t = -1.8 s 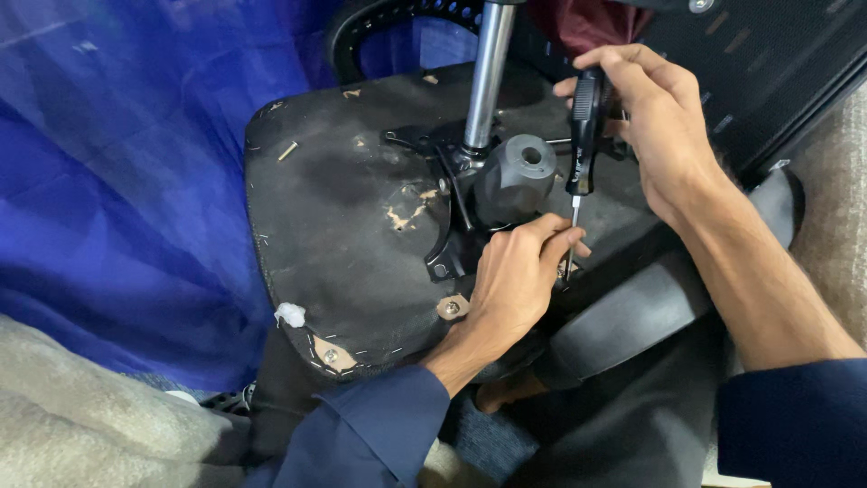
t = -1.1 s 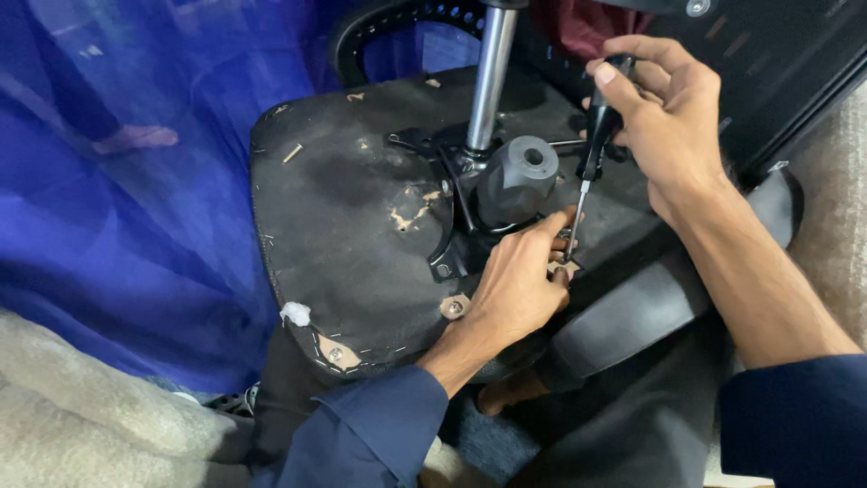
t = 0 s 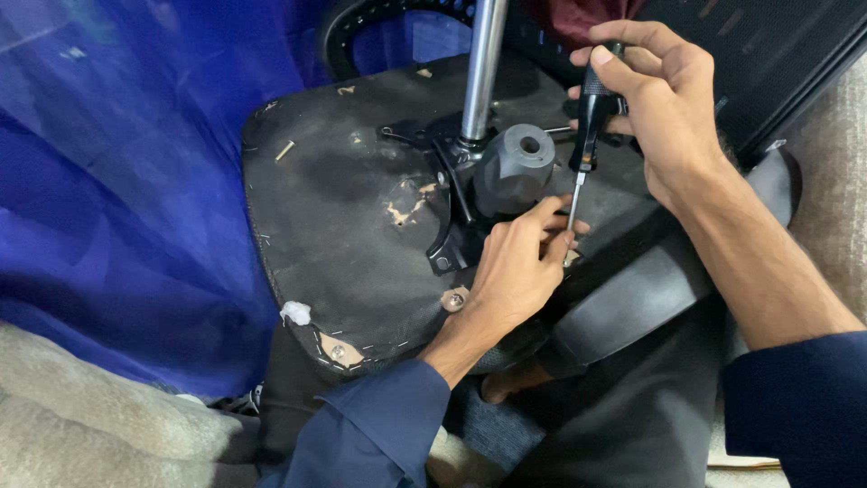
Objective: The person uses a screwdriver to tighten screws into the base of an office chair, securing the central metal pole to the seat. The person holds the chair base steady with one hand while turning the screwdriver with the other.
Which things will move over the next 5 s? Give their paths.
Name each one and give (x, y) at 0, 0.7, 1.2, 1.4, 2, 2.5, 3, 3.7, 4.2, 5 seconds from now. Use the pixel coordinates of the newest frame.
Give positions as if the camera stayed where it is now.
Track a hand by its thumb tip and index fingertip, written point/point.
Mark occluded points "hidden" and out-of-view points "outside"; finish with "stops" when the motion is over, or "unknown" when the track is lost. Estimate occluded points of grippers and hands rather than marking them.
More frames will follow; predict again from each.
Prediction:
black-handled screwdriver: (585, 149) (583, 151) (588, 150) (575, 148) (581, 149) (580, 150) (569, 148) (566, 152) stops
left hand: (567, 238)/(575, 204) (574, 226)/(572, 203) (573, 226)/(582, 221) (567, 222)/(577, 217) (569, 220)/(571, 217) (573, 214)/(569, 209) (570, 219)/(567, 218) (572, 217)/(578, 210) (568, 211)/(574, 213) (572, 214)/(570, 215)
right hand: (605, 57)/(594, 35) (589, 61)/(588, 41) (606, 54)/(593, 40) (613, 68)/(589, 39) (580, 67)/(591, 31) (582, 62)/(582, 31) (573, 68)/(570, 39) (586, 55)/(553, 62) (593, 45)/(553, 65) (571, 71)/(550, 65)

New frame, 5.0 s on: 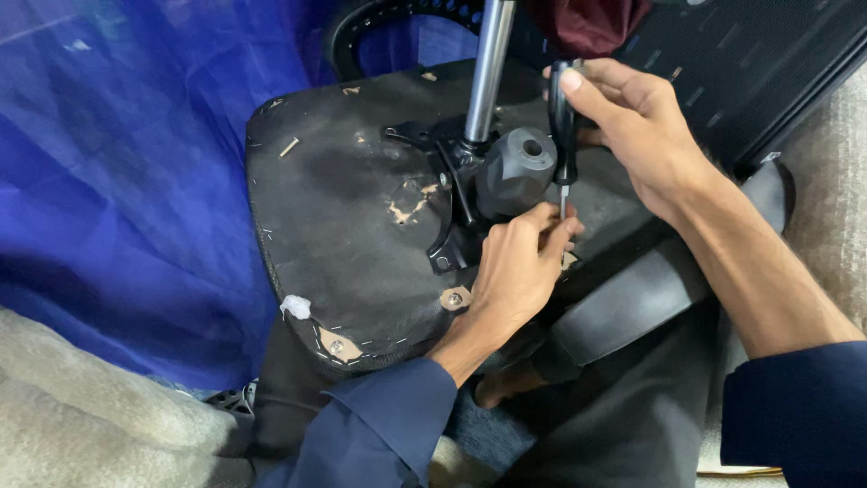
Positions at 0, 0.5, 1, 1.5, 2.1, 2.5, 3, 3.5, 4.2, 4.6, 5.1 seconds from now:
left hand: (572, 219)/(569, 221) (566, 220)/(566, 221) (566, 226)/(566, 216) (549, 258)/(567, 201) (545, 218)/(534, 212) (565, 235)/(535, 203) (561, 237)/(563, 219) (566, 236)/(568, 209) (567, 240)/(577, 211) (568, 237)/(572, 212) (571, 234)/(577, 210)
right hand: (574, 79)/(554, 73) (551, 123)/(547, 108) (570, 110)/(560, 92) (581, 106)/(579, 91) (570, 118)/(608, 86) (567, 115)/(580, 100) (563, 112)/(567, 91) (563, 107)/(563, 109) (677, 160)/(679, 155) (764, 283)/(751, 291) (608, 221)/(611, 192)

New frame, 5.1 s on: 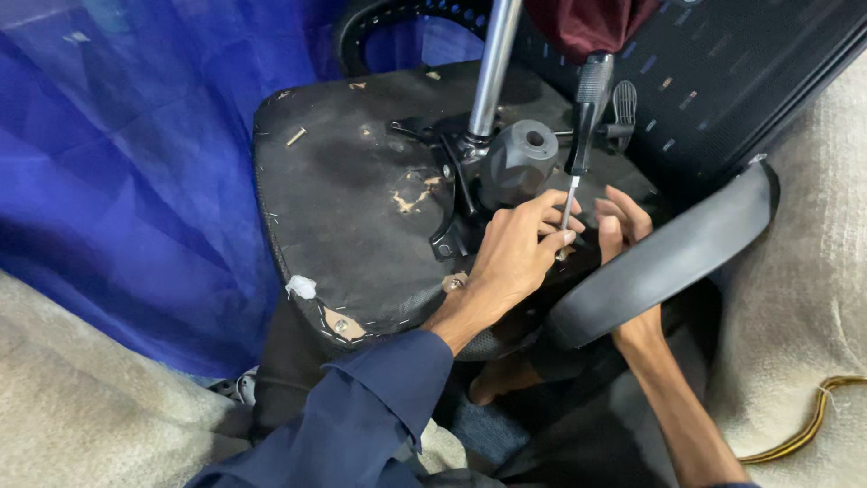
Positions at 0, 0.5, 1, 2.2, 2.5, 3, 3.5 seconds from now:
black-handled screwdriver: (578, 153) (594, 155) (581, 155) (595, 155) (595, 156) (597, 157) (589, 156)
right hand: (604, 219)/(607, 191) (590, 161)/(584, 150) (601, 149)/(565, 154) (589, 161)/(581, 150) (618, 142)/(576, 137) (600, 153)/(579, 135) (603, 157)/(578, 144)

